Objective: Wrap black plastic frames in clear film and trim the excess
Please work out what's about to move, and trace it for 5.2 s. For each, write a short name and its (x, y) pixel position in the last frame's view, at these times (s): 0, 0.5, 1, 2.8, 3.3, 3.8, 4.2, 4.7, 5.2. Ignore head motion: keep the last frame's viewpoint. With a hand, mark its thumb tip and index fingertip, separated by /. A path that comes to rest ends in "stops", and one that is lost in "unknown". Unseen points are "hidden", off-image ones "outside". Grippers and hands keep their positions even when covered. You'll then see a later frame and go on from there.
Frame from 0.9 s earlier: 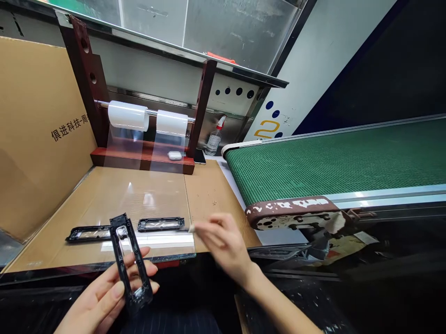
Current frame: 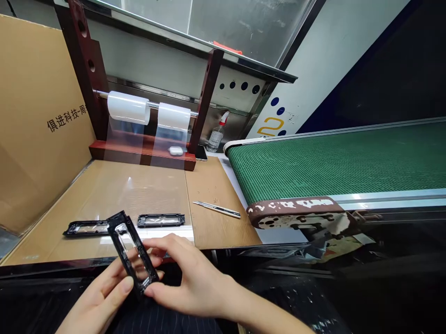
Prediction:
black plastic frame: (132, 254) (85, 298) outside hidden (119, 303) (171, 253) (169, 256) (150, 269) (129, 203)
orange air blow gun: hidden (140, 265) (156, 316) (144, 293) (143, 266) stops
right hand: (147, 291)/(142, 242) (153, 291)/(151, 263) outside/(140, 321) (135, 310)/(131, 298) (147, 329)/(147, 263) (206, 273)/(209, 243) (202, 278)/(205, 244) (180, 257)/(171, 253) (138, 217)/(140, 202)

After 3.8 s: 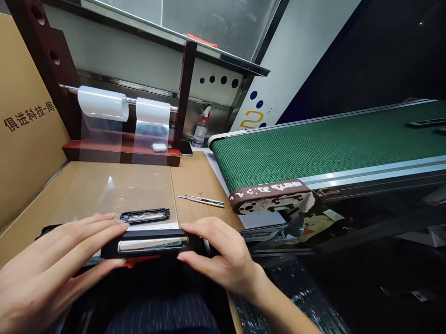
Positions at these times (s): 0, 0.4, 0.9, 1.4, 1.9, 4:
black plastic frame: (152, 245) (148, 245) (126, 257) (95, 199) (91, 206) (79, 212)
clear film strip: (94, 186) (94, 186) (94, 186) (94, 186) (88, 173) (99, 178)
left hand: (105, 260)/(119, 224) (101, 270)/(117, 227) (79, 270)/(88, 239) unknown
right hand: (181, 256)/(182, 228) (176, 260)/(179, 230) (154, 244)/(149, 243) (118, 214)/(119, 199) (111, 214)/(110, 200) (199, 200)/(198, 197)

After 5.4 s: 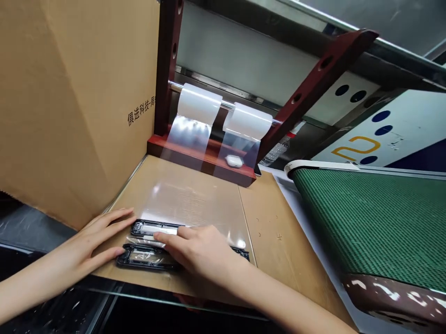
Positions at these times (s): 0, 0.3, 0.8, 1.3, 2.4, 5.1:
black plastic frame: (150, 258) (150, 258) (150, 258) (150, 258) (150, 258) outside
silver utility knife: (160, 241) (152, 238) (152, 235) (153, 235) (181, 239) outside
left hand: (120, 245)/(136, 216) (121, 246)/(136, 214) (121, 251)/(136, 217) (122, 249)/(136, 216) (117, 248)/(132, 216) outside
right hand: (168, 247)/(158, 234) (165, 246)/(155, 234) (168, 245)/(156, 233) (169, 246)/(156, 234) (197, 247)/(182, 240) outside

